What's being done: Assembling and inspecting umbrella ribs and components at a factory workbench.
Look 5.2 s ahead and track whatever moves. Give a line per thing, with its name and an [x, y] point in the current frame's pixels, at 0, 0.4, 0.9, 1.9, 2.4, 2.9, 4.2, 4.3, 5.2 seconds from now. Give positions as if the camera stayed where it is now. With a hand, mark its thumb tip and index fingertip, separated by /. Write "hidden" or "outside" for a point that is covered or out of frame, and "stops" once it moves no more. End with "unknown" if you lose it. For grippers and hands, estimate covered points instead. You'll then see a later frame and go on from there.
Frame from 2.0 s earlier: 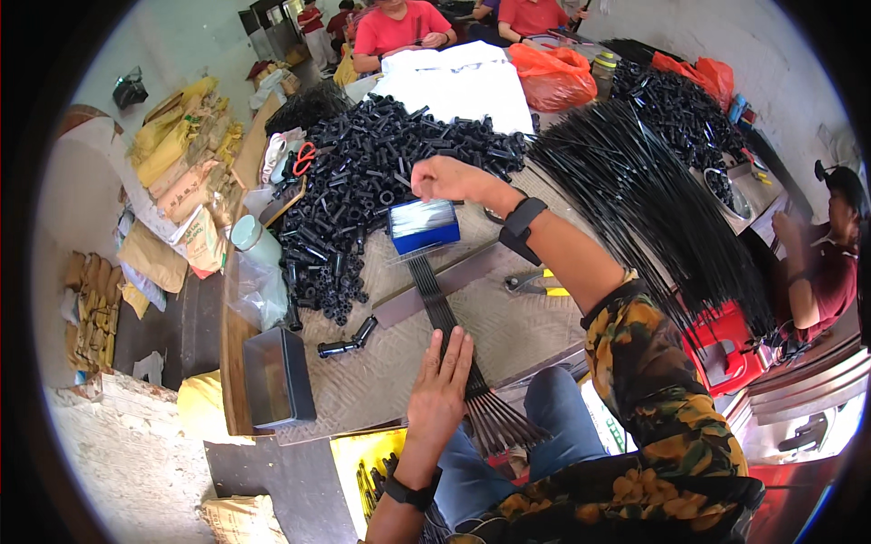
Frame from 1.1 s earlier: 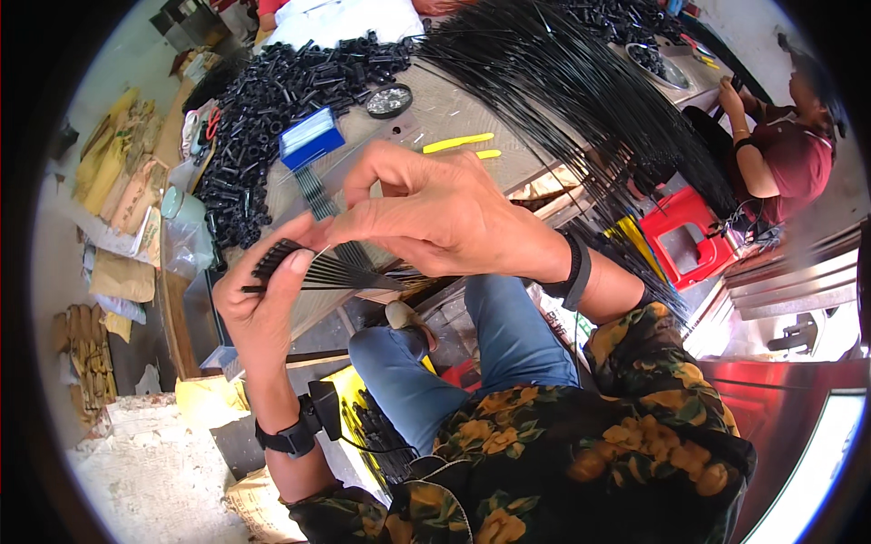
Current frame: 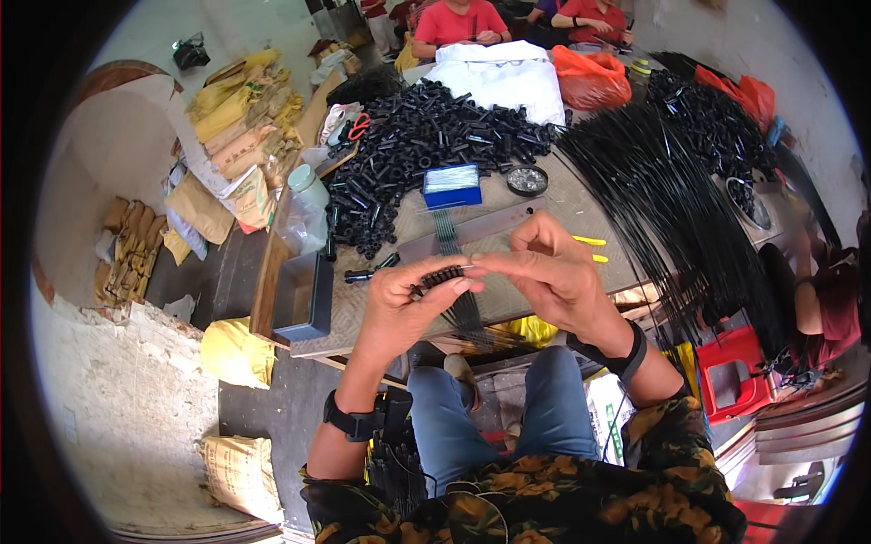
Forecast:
bundle of black umbrella ribs: [457, 290] [459, 292] [462, 297] [447, 314] [479, 301] stops
left hand: [464, 283]/[472, 259] [464, 289]/[470, 264] [469, 299]/[474, 268] [466, 322]/[455, 275] [324, 322]/[351, 319] [471, 384]/[460, 386] [308, 368]/[336, 351] [275, 367]/[295, 346] [328, 347]/[336, 337]
right hand: [511, 275]/[478, 259] [516, 267]/[477, 260] [514, 270]/[481, 269] [487, 302]/[452, 271] [395, 469]/[376, 467] [376, 498]/[357, 489] [400, 454]/[382, 439] [412, 481]/[382, 442] [393, 507]/[382, 474]

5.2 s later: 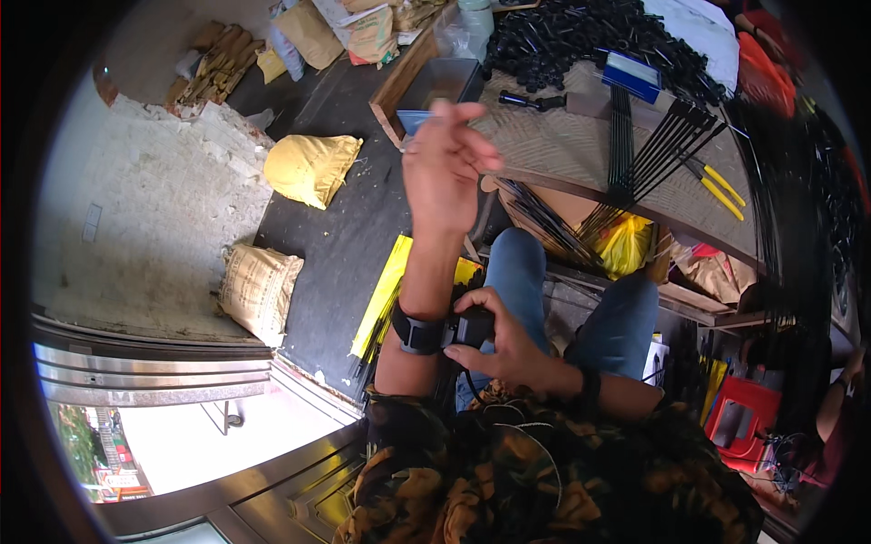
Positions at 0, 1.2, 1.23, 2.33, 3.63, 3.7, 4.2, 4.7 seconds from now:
left hand: [485, 131]/[496, 127] [163, 299]/[152, 297] [163, 301]/[152, 300] [330, 144]/[340, 126] [631, 235]/[688, 263] [636, 235]/[692, 264] [661, 234]/[706, 283] [459, 127]/[493, 132]
right hand: [448, 356]/[455, 311] [448, 388]/[438, 380] [449, 388]/[440, 380] [472, 366]/[465, 360] [451, 383]/[420, 366] [435, 382]/[403, 363] [432, 366]/[405, 351] [477, 325]/[446, 322]

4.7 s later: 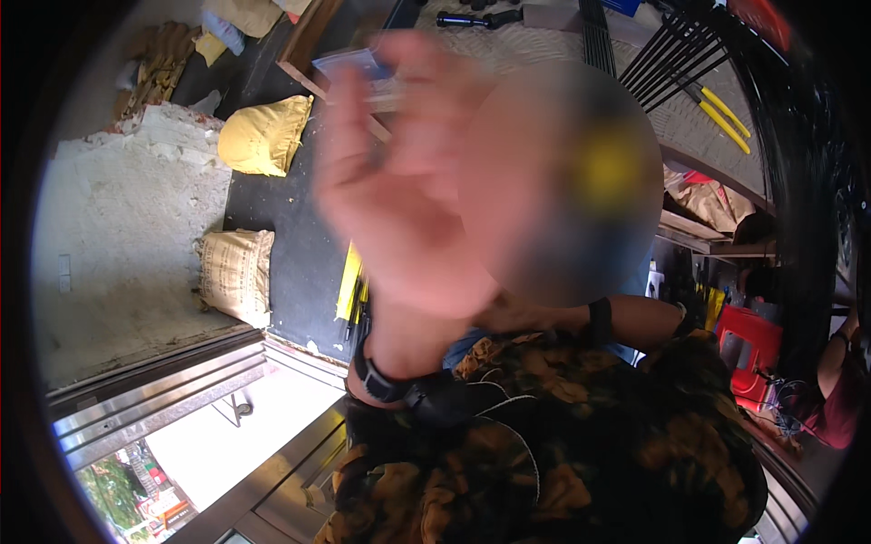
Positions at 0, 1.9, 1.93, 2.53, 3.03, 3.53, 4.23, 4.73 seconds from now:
left hand: [360, 58]/[397, 52] [275, 196]/[309, 265] [405, 206]/[426, 241] [603, 295]/[623, 285] [598, 292]/[593, 282] [611, 282]/[607, 274] [607, 296]/[603, 289] [610, 301]/[599, 291]
right hand: [447, 298]/[411, 296] [430, 194]/[424, 191] [463, 173]/[453, 170] [513, 189]/[510, 190] [465, 297]/[470, 294] [517, 279]/[520, 279] [520, 249]/[520, 255] [545, 260]/[546, 262]

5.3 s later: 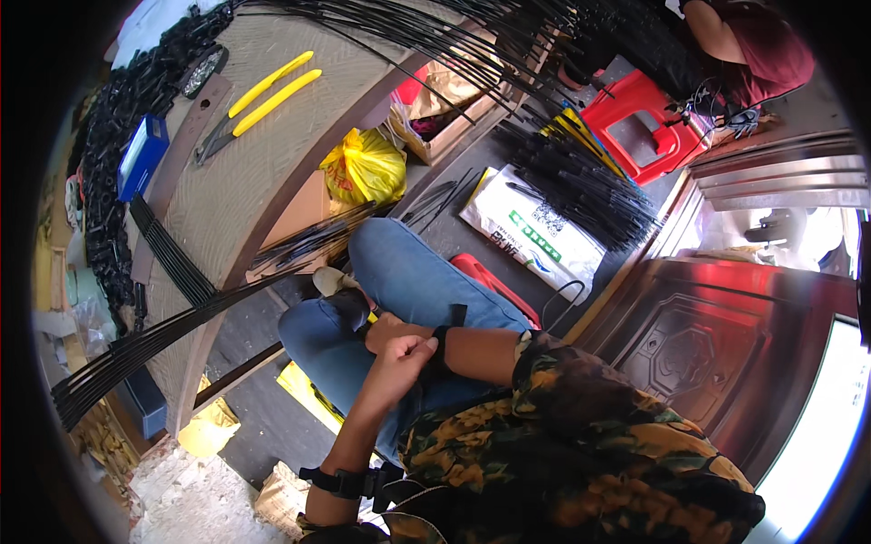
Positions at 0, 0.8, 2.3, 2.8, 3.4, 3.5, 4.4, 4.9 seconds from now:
left hand: [436, 339]/[437, 352] [435, 370]/[433, 372] [439, 334]/[438, 333] [446, 328]/[453, 311] [467, 329]/[464, 317] [471, 321]/[465, 310] [457, 354]/[458, 347] [438, 360]/[465, 334]
right hand: [369, 350]/[374, 346] [342, 323]/[343, 324] [371, 378]/[379, 373] [355, 377]/[364, 372] [334, 377]/[345, 371] [336, 379]/[346, 373] [363, 369]/[376, 360] [280, 350]/[288, 363]

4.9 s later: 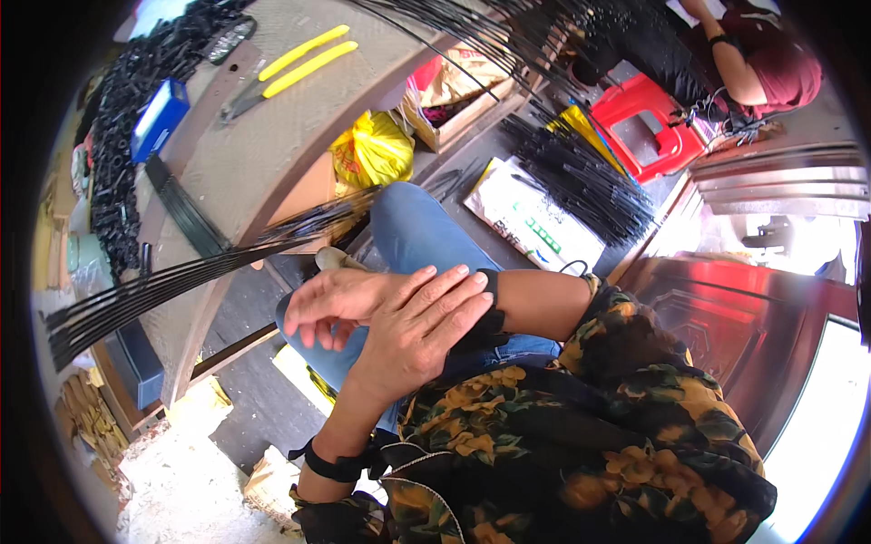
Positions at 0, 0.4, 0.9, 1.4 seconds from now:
bundle of black umbrella ribs: [218, 258] [218, 258] [197, 236] [231, 243]
left hand: [447, 329]/[476, 303] [216, 336]/[175, 322] [278, 258]/[209, 198] [269, 265]/[226, 198]
right hand: [289, 317]/[295, 332] [362, 191]/[358, 192] [180, 87]/[189, 79] [151, 119]/[163, 118]

